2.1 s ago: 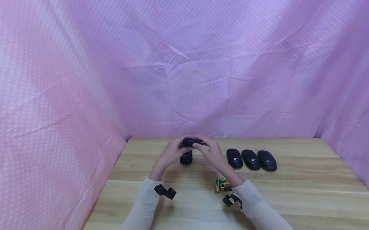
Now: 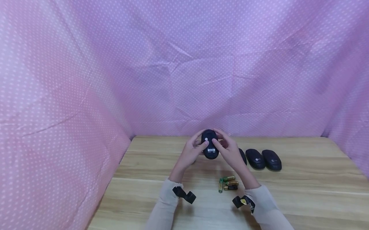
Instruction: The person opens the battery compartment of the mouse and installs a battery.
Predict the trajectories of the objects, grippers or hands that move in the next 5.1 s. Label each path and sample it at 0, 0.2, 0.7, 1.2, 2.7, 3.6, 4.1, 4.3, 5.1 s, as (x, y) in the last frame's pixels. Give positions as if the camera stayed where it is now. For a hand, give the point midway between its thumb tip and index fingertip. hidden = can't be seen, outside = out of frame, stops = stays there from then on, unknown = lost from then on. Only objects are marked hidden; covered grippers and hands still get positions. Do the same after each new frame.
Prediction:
grey-topped wireless mouse: (210, 144) (211, 145) (213, 146) (213, 151) (195, 141) stops
black battery cover: (209, 134) (210, 134) (212, 133) (215, 133) (214, 145) (213, 160) stops
left hand: (206, 136) (207, 137) (209, 138) (211, 143) (190, 134) stops
right hand: (213, 135) (213, 136) (215, 135) (218, 134) (216, 146) (213, 159) (213, 161) (214, 162) (210, 164)

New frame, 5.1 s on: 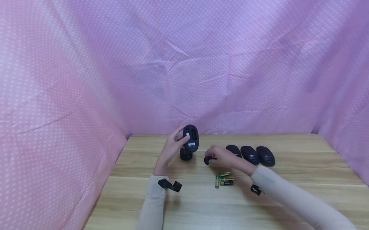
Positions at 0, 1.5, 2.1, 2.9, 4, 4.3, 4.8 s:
grey-topped wireless mouse: (191, 139) (192, 140) (194, 141) (200, 145) (203, 144) (205, 140) (206, 140)
green and gold AA battery: (217, 181) hidden (206, 153) (209, 139) stops
left hand: (186, 131) (187, 133) (190, 134) (197, 138) (202, 137) (203, 133) (203, 133)
right hand: (207, 161) (207, 182) (204, 151) (209, 138) (209, 138) (210, 135) (210, 132)

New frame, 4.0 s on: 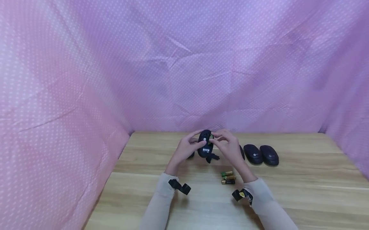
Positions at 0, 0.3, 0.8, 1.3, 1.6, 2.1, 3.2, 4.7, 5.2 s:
grey-topped wireless mouse: (205, 144) (207, 140) (208, 139) (211, 140) (211, 140) (209, 141) (198, 136) (202, 140) (206, 143)
black battery cover: (212, 157) (212, 157) (212, 157) (212, 157) (212, 157) (212, 157) (211, 158) (216, 136) (214, 130)
green and gold AA battery: (210, 138) (211, 136) (211, 137) (214, 138) (214, 138) (212, 139) (201, 133) (205, 136) (209, 140)
left hand: (204, 137) (205, 132) (205, 132) (209, 133) (209, 133) (207, 134) (194, 130) (199, 133) (203, 136)
right hand: (210, 138) (212, 134) (212, 131) (214, 133) (214, 133) (212, 135) (210, 157) (217, 137) (215, 133)

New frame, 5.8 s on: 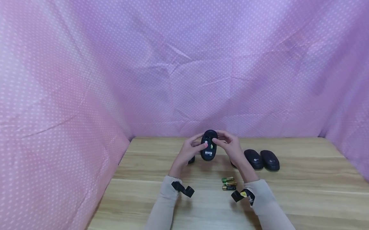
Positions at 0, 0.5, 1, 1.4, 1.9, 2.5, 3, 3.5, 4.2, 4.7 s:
right hand: (213, 136) (212, 135) (212, 135) (210, 135) (209, 137) (209, 136) (209, 138) (210, 144) (213, 144) (213, 140)

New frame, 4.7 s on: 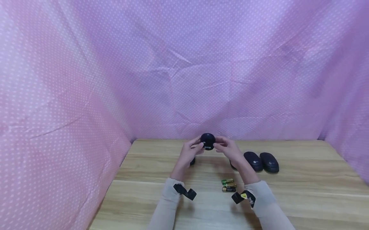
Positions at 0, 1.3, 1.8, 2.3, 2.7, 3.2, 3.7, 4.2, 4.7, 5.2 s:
grey-topped wireless mouse: (208, 141) (195, 143) (183, 146) (176, 150) (174, 153) (172, 154) stops
left hand: (202, 141) (193, 145) (180, 149) (173, 153) (170, 156) (169, 157) (169, 157) (168, 158) (168, 158) (169, 150)
right hand: (213, 142) (199, 145) (185, 149) (177, 152) (175, 155) (173, 156) (172, 157) (172, 157) (172, 157) (174, 155)

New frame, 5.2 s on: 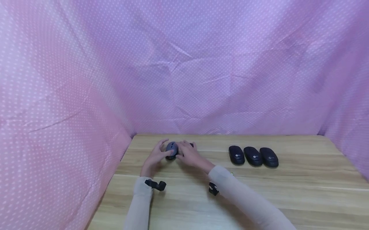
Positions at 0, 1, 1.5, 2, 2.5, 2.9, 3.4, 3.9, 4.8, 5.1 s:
black wireless mouse: (236, 155) (236, 155) (236, 155) (236, 155) (237, 155) (237, 155) (234, 150) (229, 142) (220, 133) (219, 134)
left hand: (169, 145) (214, 143) (226, 154) (230, 156) (233, 156) (232, 156) (229, 151) (223, 144) (217, 135) (216, 133)
right hand: (174, 150) (221, 138) (236, 149) (239, 158) (239, 158) (239, 157) (237, 153) (233, 145) (224, 134) (222, 133)

